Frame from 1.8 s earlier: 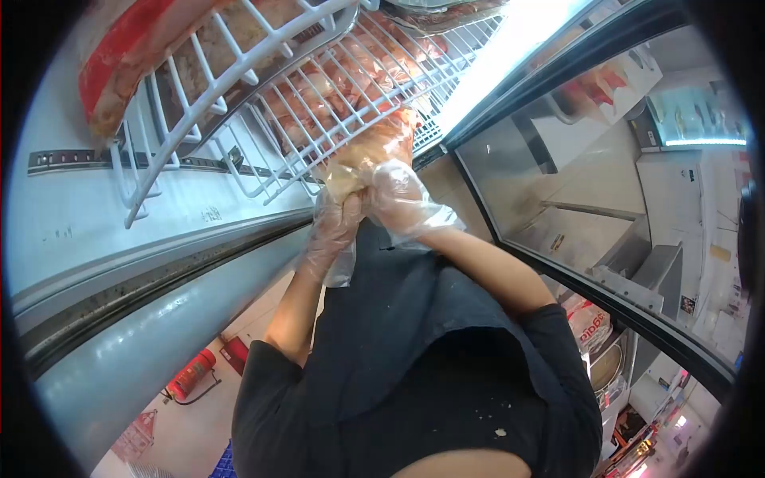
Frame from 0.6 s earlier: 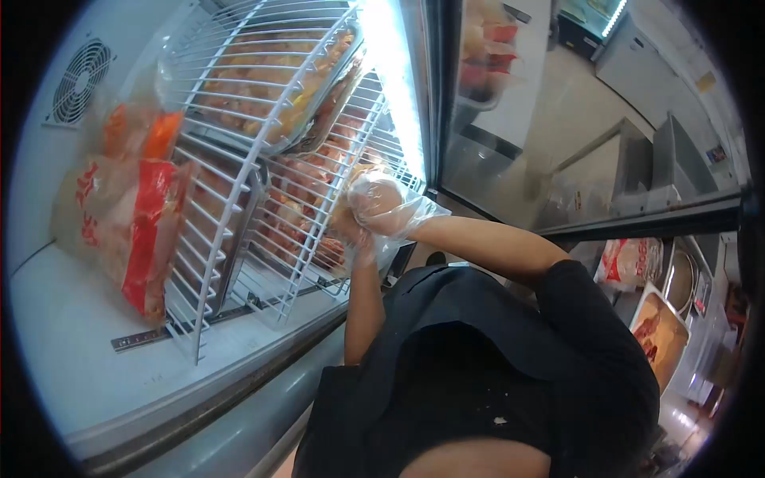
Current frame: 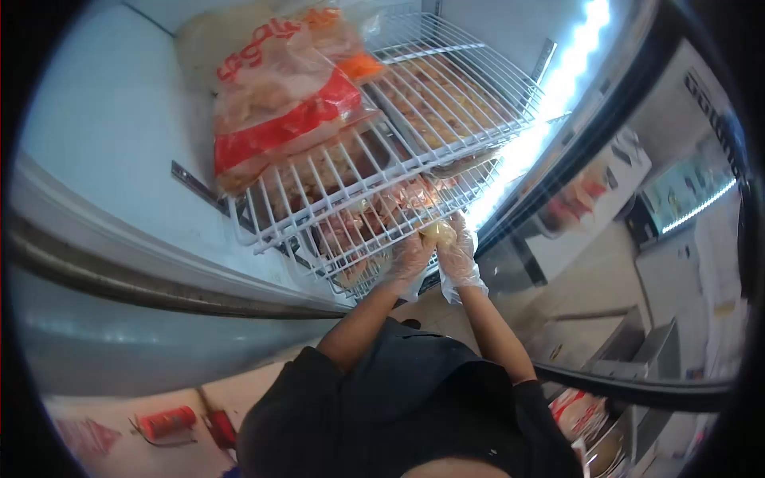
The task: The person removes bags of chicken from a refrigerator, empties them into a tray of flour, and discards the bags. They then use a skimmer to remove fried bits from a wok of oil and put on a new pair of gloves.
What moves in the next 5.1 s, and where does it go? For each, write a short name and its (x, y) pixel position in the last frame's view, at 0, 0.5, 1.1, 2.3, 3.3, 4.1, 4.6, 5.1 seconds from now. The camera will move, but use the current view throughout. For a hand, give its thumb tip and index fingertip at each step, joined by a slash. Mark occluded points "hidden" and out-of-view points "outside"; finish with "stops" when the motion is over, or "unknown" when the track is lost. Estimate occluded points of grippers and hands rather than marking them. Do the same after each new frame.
clear plastic chicken bag: (428, 217) (419, 216) (426, 213) (418, 203) (428, 213) (433, 214) (431, 216) (427, 225)
left hand: (433, 225)/(426, 209) (437, 223)/(432, 205) (432, 224)/(427, 206) (397, 204)/(397, 194) (422, 212)/(422, 203) (455, 219)/(447, 206) (446, 214)/(436, 204) (426, 238)/(415, 221)
right hand: (432, 234)/(450, 207) (433, 222)/(436, 217) (428, 229)/(431, 222) (433, 203)/(436, 194) (443, 219)/(442, 215) (448, 205)/(447, 202) (450, 214)/(452, 209) (451, 202)/(448, 203)

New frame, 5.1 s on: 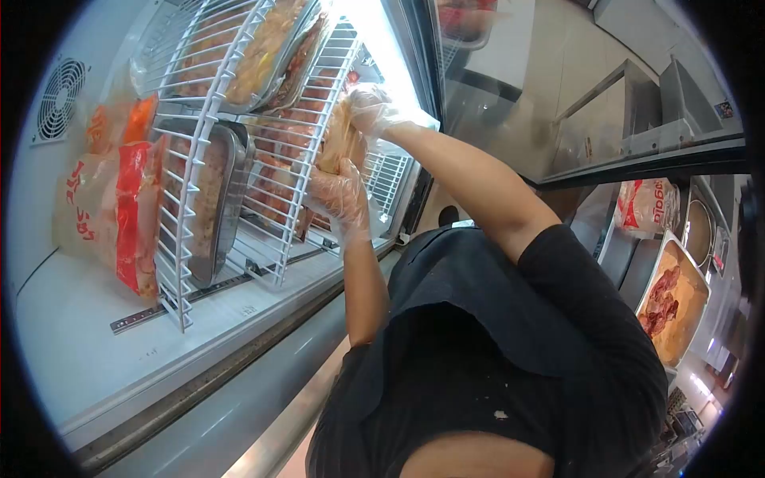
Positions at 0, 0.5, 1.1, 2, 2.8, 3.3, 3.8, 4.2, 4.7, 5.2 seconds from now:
clear plastic chicken bag: (339, 141) (340, 134) (378, 135) (720, 267) (685, 209) (703, 192) (706, 204) (723, 252) (731, 329) (714, 333)
batch of raw chicken pieces: hidden hidden hidden hidden hidden hidden (705, 207) (721, 254) (721, 344) (700, 345)
left hand: (342, 156)/(317, 153) (345, 145)/(321, 139) (390, 134)/(370, 114) unknown
right hand: (347, 101)/(348, 103) (351, 126)/(349, 112) (381, 182)/(374, 164) (692, 247)/(702, 236) (668, 192)/(665, 191) (702, 193)/(699, 188) (716, 217)/(707, 223) (738, 273)/(733, 269) unknown

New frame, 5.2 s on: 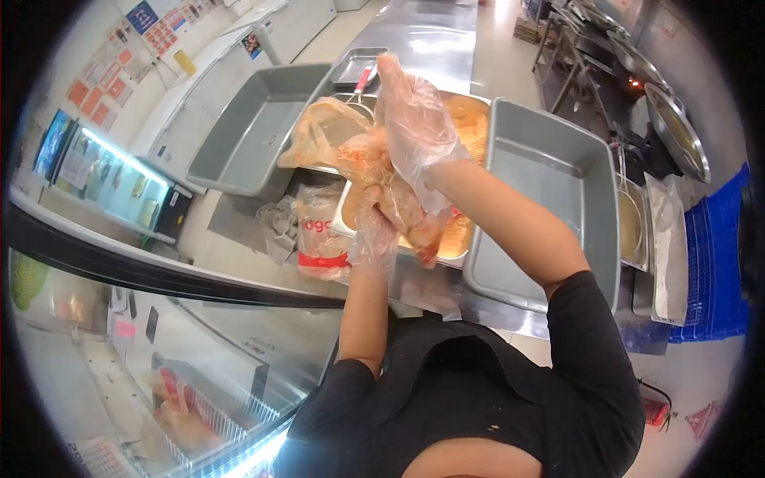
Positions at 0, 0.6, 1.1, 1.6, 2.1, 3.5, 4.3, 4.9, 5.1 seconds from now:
clear plastic chicken bag: (385, 173) (446, 190) (445, 199) (442, 215) (446, 212) (456, 182) (453, 163) (453, 156) (457, 137)
batch of raw chicken pieces: (409, 203) (445, 221) (436, 231) (431, 234) (428, 241) (444, 205) (451, 188) (453, 224) (443, 219)
left hand: (370, 187)/(389, 161) (422, 178)/(439, 169) (416, 165)/(430, 151) (421, 165)/(433, 160) (436, 200)/(430, 188) (442, 158)/(443, 152) (427, 151)/(447, 148) (416, 172)/(442, 176) (419, 176)/(434, 179)
right hand: (380, 63)/(383, 103) (446, 263)/(485, 194) (454, 269)/(474, 201) (447, 260)/(462, 211) (449, 257)/(449, 222) (470, 193)/(466, 169) (477, 152)/(472, 141) (470, 111)/(465, 98) (474, 79)/(469, 91)

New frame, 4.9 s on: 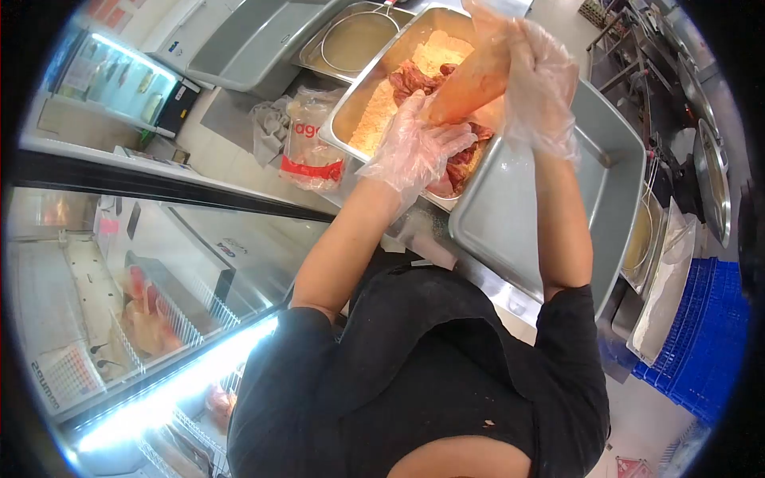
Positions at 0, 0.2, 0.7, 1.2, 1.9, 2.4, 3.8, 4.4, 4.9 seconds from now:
clear plastic chicken bag: (472, 81) (482, 61) (457, 35) (488, 29) (496, 98) (536, 83) (504, 114) (567, 174) (365, 333)
empty plastic bag with red print: (314, 141) (314, 141) (314, 141) (314, 141) (314, 141) (314, 141) (191, 115) (213, 160) hidden
glass refrigerator door: (143, 287) (143, 287) (143, 287) (143, 287) (143, 287) (143, 287) (143, 287) (147, 310) (194, 420)
left hand: (422, 88)/(454, 103) (427, 95)/(445, 105) (424, 106)/(404, 83) (391, 70)/(391, 63) (526, 11)/(519, 11) outside (165, 109)/(180, 97) (183, 156)/(195, 155) (325, 362)/(316, 336)
right hand: (506, 34)/(503, 20) outside/(509, 7) outside outside (497, 96)/(527, 55) (546, 72)/(540, 73) (532, 110)/(529, 98) (596, 180)/(594, 162) (374, 306)/(369, 307)

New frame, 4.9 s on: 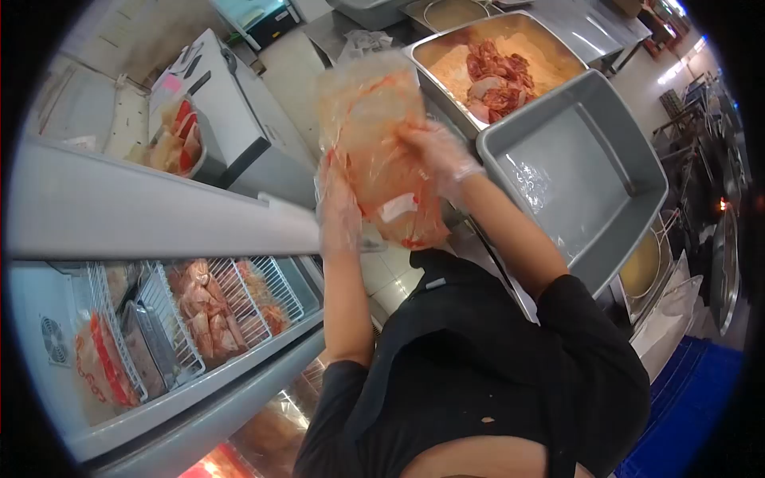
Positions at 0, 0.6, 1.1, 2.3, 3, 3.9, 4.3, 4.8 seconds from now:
clear plastic chicken bag: (380, 149) (339, 158) (304, 79) (275, 65) (317, 48) (300, 34) (270, 16) outside
glass refrigerator door: (161, 209) (154, 273) (154, 273) hidden hidden hidden hidden hidden
gray cleaning cloth: (362, 47) (362, 47) (362, 47) (375, 53) (464, 193) (461, 203) hidden hidden
left hand: (335, 149)/(337, 141) (327, 155)/(322, 152) (294, 76)/(291, 73) (269, 59)/(269, 59) (311, 43)/(311, 40) (296, 26)/(294, 29) (264, 15)/(264, 16) outside
right hand: (401, 125)/(394, 129) (341, 140)/(338, 142) (343, 85)/(348, 91) (369, 37)/(371, 39) (477, 178)/(474, 167) (478, 182)/(479, 186) (392, 64)/(400, 73) (299, 1)/outside

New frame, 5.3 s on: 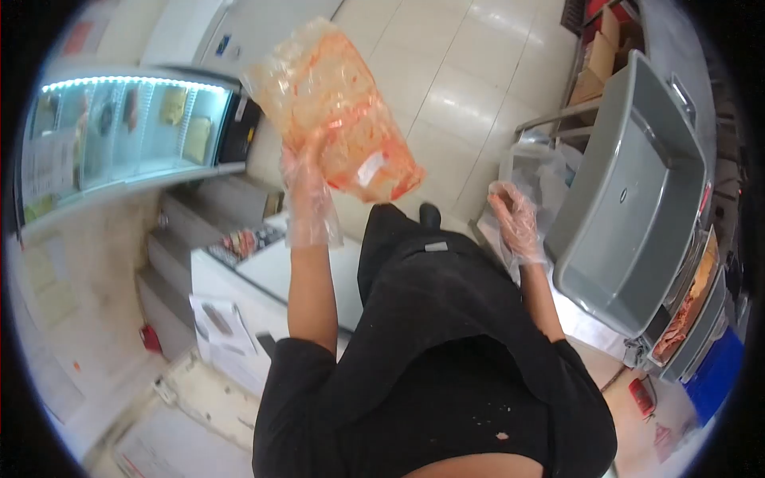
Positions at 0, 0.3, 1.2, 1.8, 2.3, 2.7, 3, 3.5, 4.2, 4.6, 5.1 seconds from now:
clear plastic chicken bag: (335, 114) (352, 22) outside hidden hidden hidden hidden hidden hidden hidden hidden
left hand: (326, 124)/(309, 107) (335, 25)/(328, 17) outside unknown
right hand: (494, 194)/(497, 184) (496, 128)/(498, 129) outside/(549, 1) outside unknown

